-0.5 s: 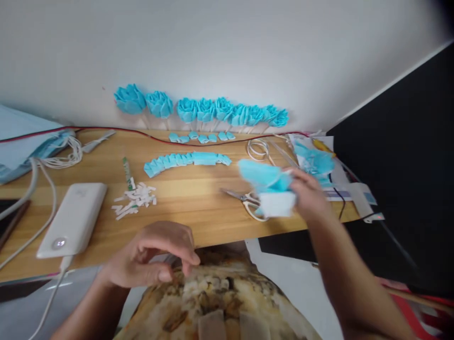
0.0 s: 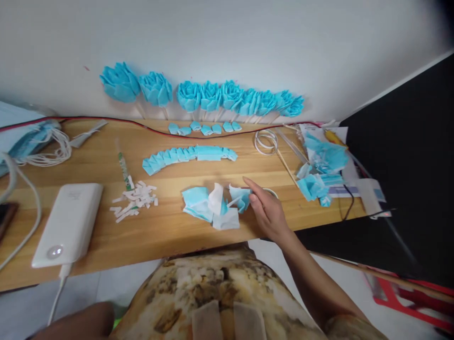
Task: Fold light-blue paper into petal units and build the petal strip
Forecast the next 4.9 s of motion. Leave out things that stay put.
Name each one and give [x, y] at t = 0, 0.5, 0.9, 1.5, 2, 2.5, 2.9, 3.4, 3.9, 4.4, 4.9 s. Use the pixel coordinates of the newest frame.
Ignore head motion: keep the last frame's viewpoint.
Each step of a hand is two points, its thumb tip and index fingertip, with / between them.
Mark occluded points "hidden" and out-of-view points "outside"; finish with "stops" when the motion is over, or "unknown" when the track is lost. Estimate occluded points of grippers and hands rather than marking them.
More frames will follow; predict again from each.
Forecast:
white-handled scissors: [270, 196] [270, 196] [270, 196] [278, 193] [294, 195] stops
thin wooden skewer: [286, 166] [286, 166] [286, 166] [286, 166] [286, 165] [286, 164] [287, 163] [293, 151] [255, 170] stops
bunch of blue and white paper pieces: [216, 205] [214, 205] [225, 210] [221, 210] [222, 217] stops
right hand: [252, 197]/[242, 179] [225, 214]/[237, 176] [235, 217]/[248, 181] [282, 201]/[279, 191] [268, 157]/[264, 153] [273, 141]/[270, 144] [284, 153]/[282, 142] [300, 150]/[293, 150] [272, 140]/[270, 137] [262, 138]/[264, 139] [264, 155]/[263, 154]

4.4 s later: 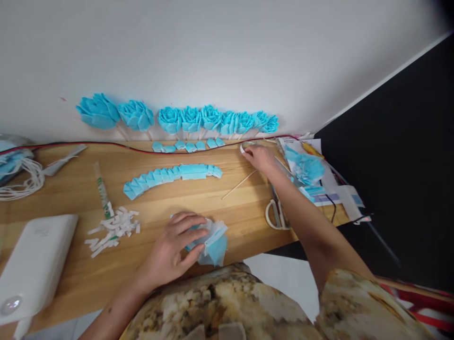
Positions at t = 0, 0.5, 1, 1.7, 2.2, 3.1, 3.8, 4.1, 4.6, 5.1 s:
thin white tape roll: [248, 149] [247, 162] stops
bunch of blue and white paper pieces: [206, 240] [207, 241] [205, 240] [202, 237] [194, 236] [217, 217] [208, 232] [202, 237] [205, 229] [215, 231]
left hand: [201, 241]/[212, 234] [201, 242]/[211, 237] [187, 230]/[195, 227] [181, 224]/[186, 224] [168, 242]/[178, 227] [204, 233]/[210, 212] [181, 222]/[187, 209] [174, 230]/[183, 224] [182, 259]/[189, 242] [181, 249]/[178, 253]
right hand: [245, 153]/[247, 153] [248, 170]/[247, 168] [232, 219]/[224, 212] [223, 242]/[209, 241] [222, 246]/[215, 217] [238, 205]/[236, 210] [250, 205]/[244, 189] [226, 241]/[213, 224] [215, 231]/[211, 233] [222, 226]/[220, 228]

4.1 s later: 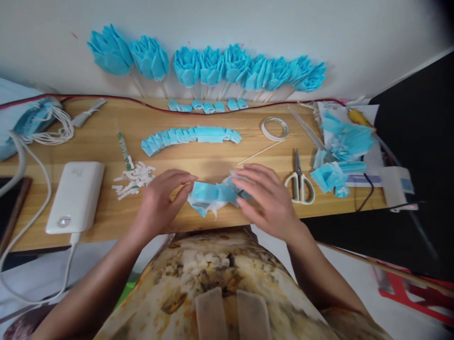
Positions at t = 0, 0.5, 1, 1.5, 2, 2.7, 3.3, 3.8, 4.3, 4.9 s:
bunch of blue and white paper pieces: [216, 195] [218, 191] [228, 193] [221, 196] [221, 191] [217, 199] [217, 199] [217, 199] [217, 199] [235, 194]
blue and white paper square: hidden hidden [204, 197] [186, 190] [181, 186] [195, 182] [189, 183] [175, 169] [167, 175] [167, 175]
left hand: [189, 185]/[197, 181] [195, 213]/[202, 200] [194, 203]/[191, 207] [181, 196]/[175, 198] [174, 190]/[168, 193] [188, 200]/[185, 200] [185, 179]/[180, 157] [171, 174]/[182, 163] [184, 192]/[190, 175] [229, 192]/[232, 190]
right hand: [240, 201]/[228, 181] [228, 193]/[224, 194] [237, 189]/[234, 190] [222, 216]/[213, 178] [208, 212]/[205, 200] [207, 176]/[198, 160] [204, 178]/[196, 160] [245, 170]/[237, 153] [269, 192]/[265, 182] [254, 178]/[250, 181]

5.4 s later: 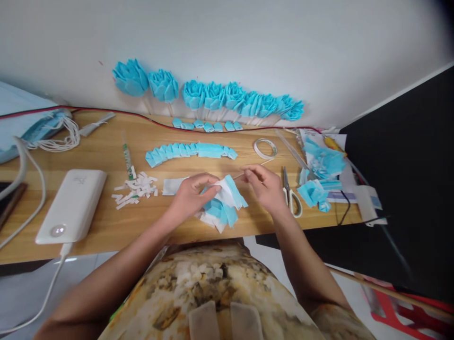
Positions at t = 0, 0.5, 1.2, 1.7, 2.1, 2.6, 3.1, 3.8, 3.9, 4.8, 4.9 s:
white paper square: [230, 192] [226, 183] [219, 181] [219, 177] [219, 179] [229, 169] [244, 162] [220, 185] [212, 188] [166, 213] [166, 213]
left hand: [221, 186]/[220, 189] [213, 183]/[215, 181] [209, 180]/[211, 172] [212, 184]/[218, 173] [213, 186]/[216, 188] [213, 189]/[214, 192] [197, 182]/[201, 185] [217, 177]/[217, 152] [215, 180]/[220, 156] [158, 195]/[165, 180] [167, 198]/[178, 185]
right hand: [247, 173]/[241, 173] [242, 178]/[241, 166] [245, 182]/[239, 175] [230, 181]/[227, 185] [231, 182]/[227, 186] [239, 171]/[238, 176] [252, 166]/[250, 170] [229, 183]/[230, 189] [221, 185]/[223, 191] [219, 182]/[219, 184] [219, 182]/[219, 184]

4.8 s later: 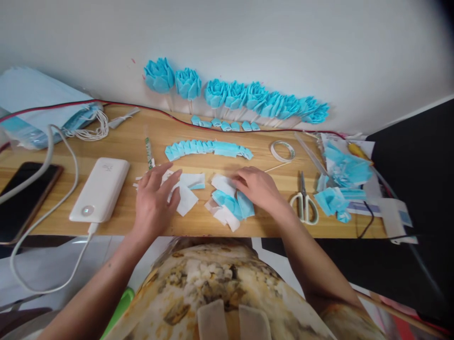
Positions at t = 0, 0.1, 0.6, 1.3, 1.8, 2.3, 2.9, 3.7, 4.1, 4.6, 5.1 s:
white paper rectangle: hidden hidden [223, 188] [223, 187] [222, 179] [223, 175] [234, 172] [182, 191] stops
light-blue paper rectangle: hidden hidden hidden hidden hidden hidden hidden [232, 185] [232, 170] [223, 170] [223, 164]
left hand: [176, 187]/[183, 174] [184, 191]/[196, 179] [221, 177]/[226, 169] [226, 173]/[230, 168] [222, 171]/[220, 174] [221, 167]/[219, 172] [217, 172]/[219, 173] [230, 186]/[219, 196] [206, 169]/[212, 177] [241, 186]/[232, 194] [237, 191]/[237, 194]
right hand: [233, 180]/[233, 182] [233, 180]/[233, 182] [233, 180]/[231, 183] [235, 177]/[232, 178] [226, 186]/[226, 158] [234, 188]/[231, 179] [251, 172]/[248, 175] [234, 182]/[229, 180] [247, 160]/[245, 165] [240, 164]/[240, 170] [240, 162]/[240, 169]

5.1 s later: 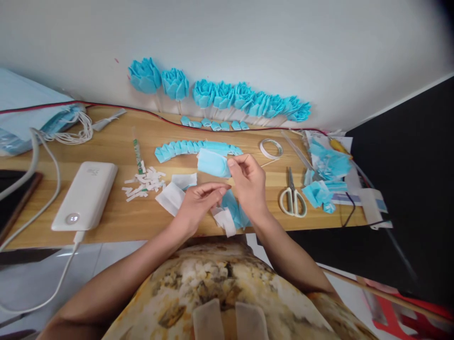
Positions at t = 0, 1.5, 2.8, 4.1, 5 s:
light-blue paper rectangle: [214, 163] [213, 165] [206, 162] [210, 163] [206, 169]
left hand: [228, 189]/[229, 192] [218, 192]/[212, 206] [214, 185]/[211, 187] [213, 177]/[211, 196] [207, 176]/[198, 191]

